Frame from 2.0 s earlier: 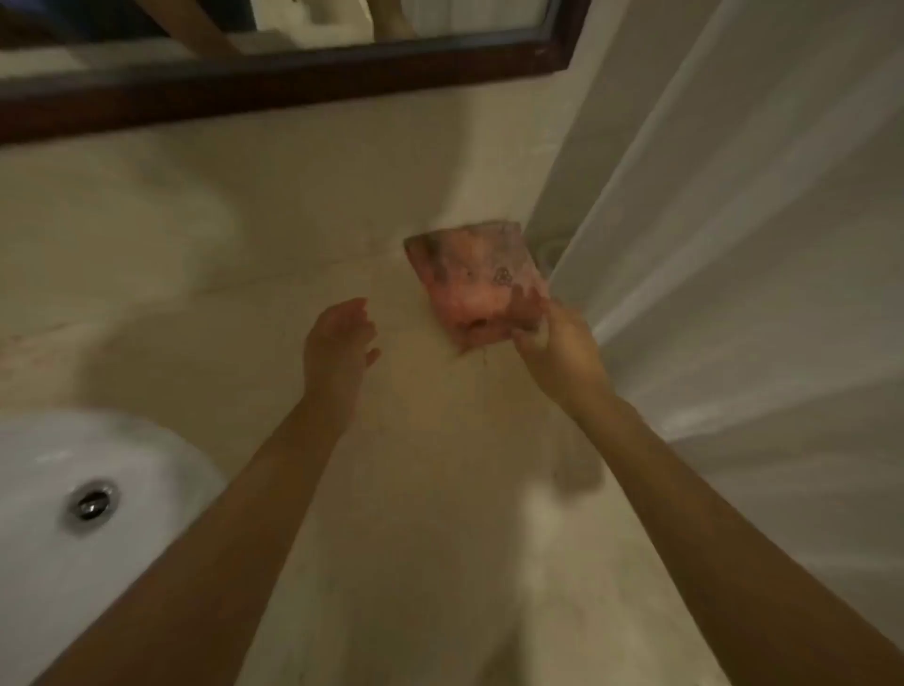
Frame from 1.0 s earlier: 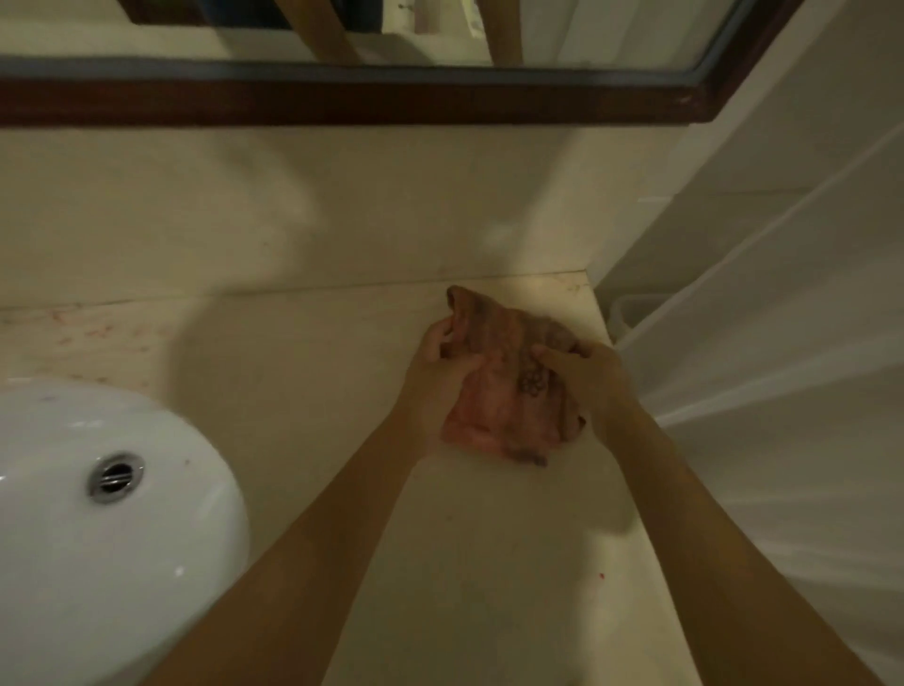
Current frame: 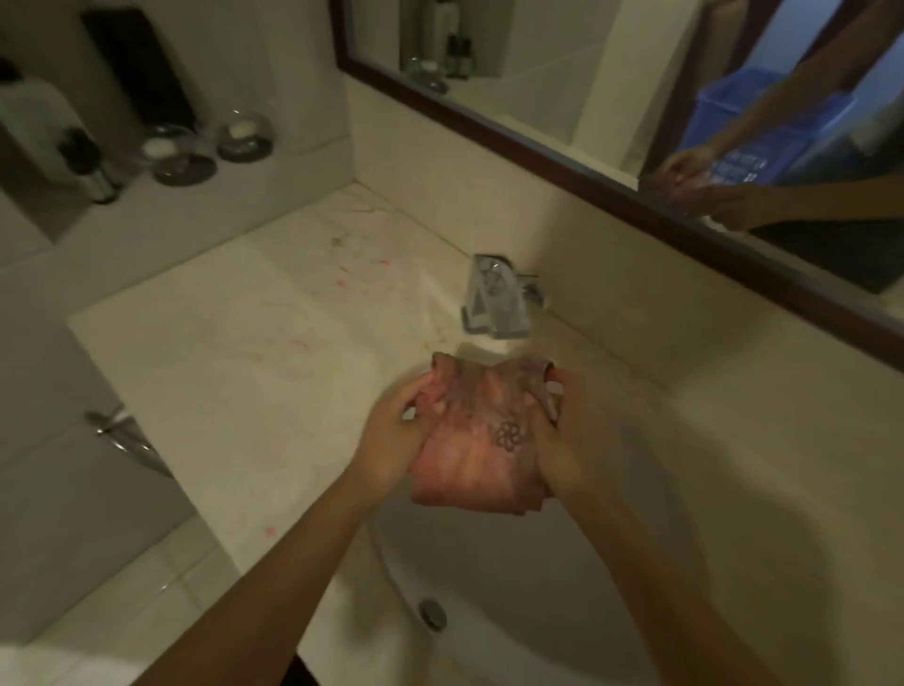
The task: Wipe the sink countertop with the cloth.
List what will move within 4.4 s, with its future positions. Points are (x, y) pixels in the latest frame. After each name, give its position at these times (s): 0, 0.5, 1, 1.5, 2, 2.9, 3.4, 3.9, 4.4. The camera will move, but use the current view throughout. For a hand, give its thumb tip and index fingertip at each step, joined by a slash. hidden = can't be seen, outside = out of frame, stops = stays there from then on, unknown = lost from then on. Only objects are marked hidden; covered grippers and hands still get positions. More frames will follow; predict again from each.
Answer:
pink cleaning cloth: (482, 433) (324, 313) (350, 272) (361, 254) (390, 230) (388, 253) (367, 208) (340, 246) (385, 226)
left hand: (445, 399)/(445, 365) (297, 278)/(305, 258) (328, 244)/(336, 228) (276, 238)/(284, 225) stops
right hand: (535, 389)/(539, 365) (367, 287)/(381, 274) (386, 250)/(397, 241) (336, 247)/(359, 233) (347, 234)/(368, 204) (351, 255)/(369, 234) (326, 201)/(333, 189) (307, 260)/(311, 232) (346, 220)/(354, 203)

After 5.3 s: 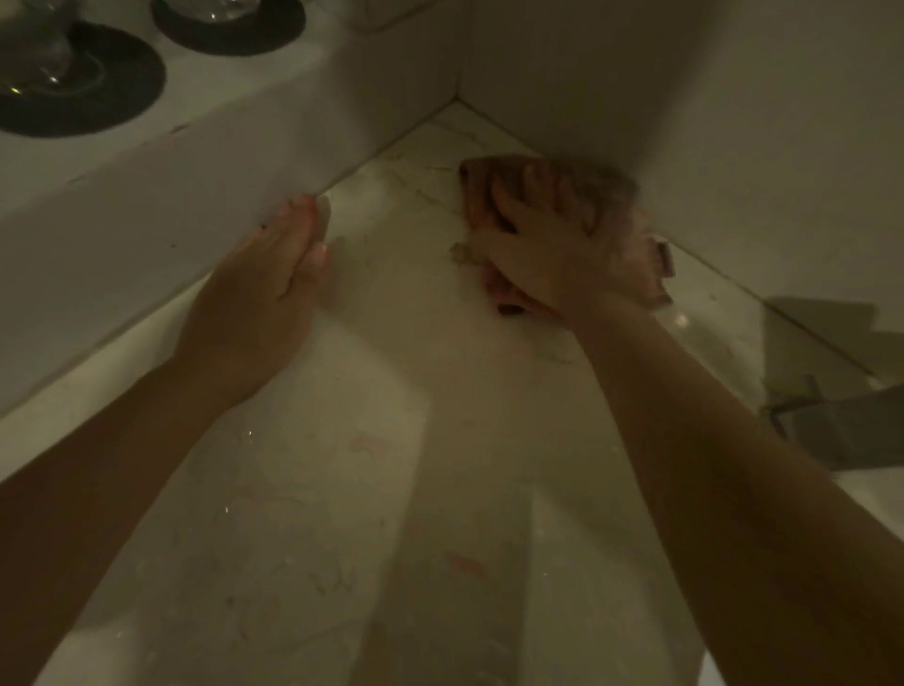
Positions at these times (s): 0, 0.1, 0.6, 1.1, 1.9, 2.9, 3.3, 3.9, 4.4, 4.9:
pink cleaning cloth: (562, 233) (530, 215) (480, 296) (631, 334) (700, 326) (453, 220) (384, 347) (576, 446) (600, 445) (490, 434)
left hand: (320, 247)/(315, 199) (315, 241)/(306, 190) (322, 244)/(313, 207) (329, 248)/(321, 204) (319, 248)/(310, 204) (256, 204)/(284, 183) unknown
right hand: (469, 225)/(485, 174) (429, 205)/(456, 157) (412, 326)/(400, 256) (558, 339)/(563, 267) (625, 321)/(655, 254) (357, 220)/(345, 175) (315, 380)/(278, 316) (483, 472)/(476, 367) (528, 462)/(518, 365) (403, 450)/(395, 354)

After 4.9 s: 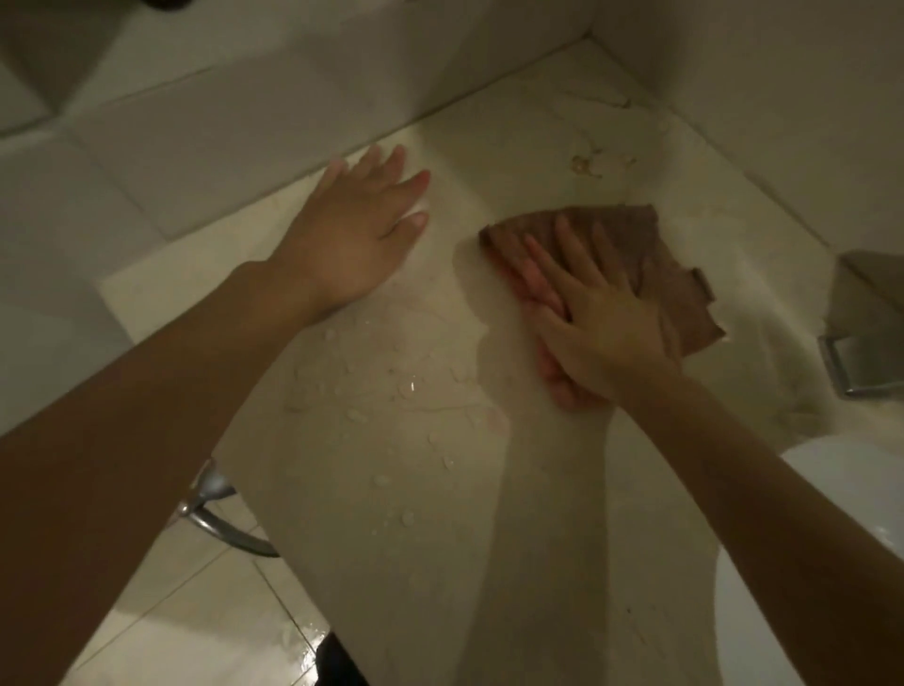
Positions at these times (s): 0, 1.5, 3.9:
pink cleaning cloth: (600, 294) (337, 349) hidden
left hand: (422, 205)/(423, 159) (277, 243)/(283, 207) unknown
right hand: (529, 294)/(528, 224) (273, 411)/(242, 342) unknown

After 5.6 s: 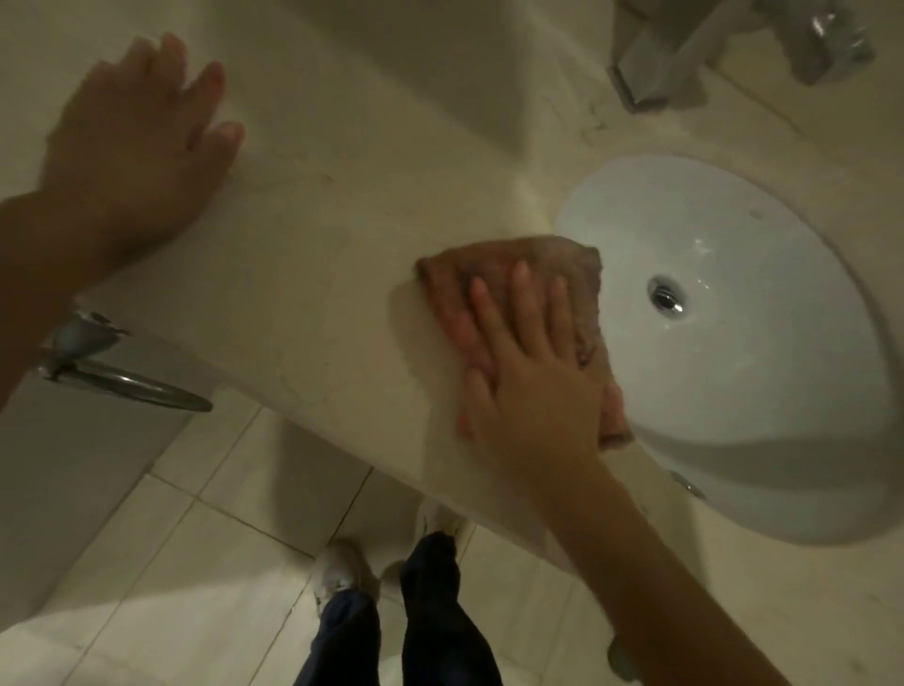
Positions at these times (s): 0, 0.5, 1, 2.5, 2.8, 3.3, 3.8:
pink cleaning cloth: (523, 332) hidden hidden (884, 619) (880, 624) outside outside

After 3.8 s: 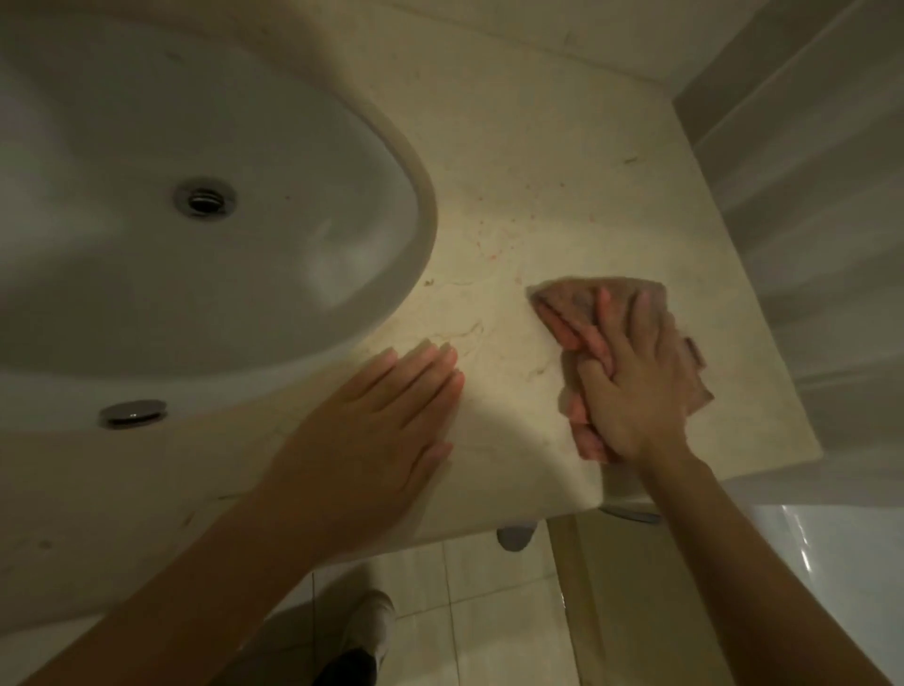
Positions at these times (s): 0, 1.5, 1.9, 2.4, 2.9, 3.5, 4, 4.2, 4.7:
pink cleaning cloth: (621, 356) (585, 339) (552, 312) (572, 408) (475, 294) (681, 299) (502, 193) (460, 199) (565, 206)
left hand: (444, 429)/(443, 372) (650, 363)/(671, 312) (612, 328)/(616, 269) (637, 463)/(622, 412) (535, 321)/(517, 276) (755, 317)/(749, 299) (553, 179)/(546, 155) (508, 183)/(490, 157) (616, 204)/(602, 191)
right hand: (584, 350)/(604, 285) (714, 389)/(733, 347) (704, 383)/(719, 343) (695, 369)/(722, 347) (695, 355)/(722, 327) (694, 369)/(710, 356) (694, 364)/(708, 354) (677, 307)/(685, 279) (657, 201)/(665, 184)

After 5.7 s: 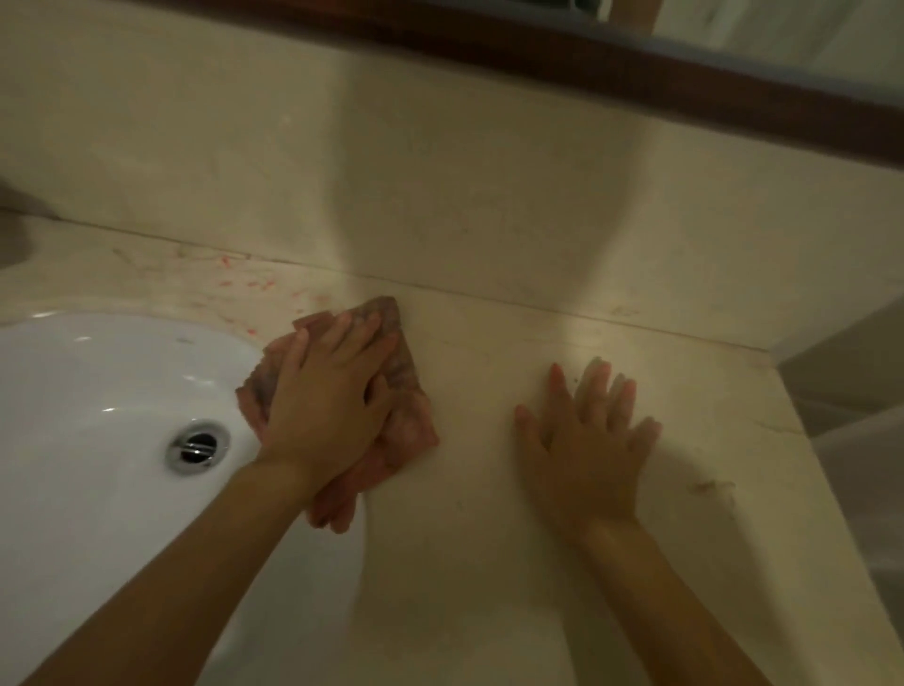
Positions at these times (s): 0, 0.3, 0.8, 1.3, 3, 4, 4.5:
pink cleaning cloth: (342, 407) (307, 380) (240, 343) (303, 237) (60, 299) outside hidden
left hand: (383, 379)/(393, 333) (321, 349)/(326, 304) (216, 314)/(219, 295) (70, 302)/(84, 264) outside outside unknown
right hand: (523, 410)/(560, 362) (509, 413)/(550, 361) (443, 401)/(460, 337) (314, 261)/(309, 213) outside/(24, 278) outside unknown

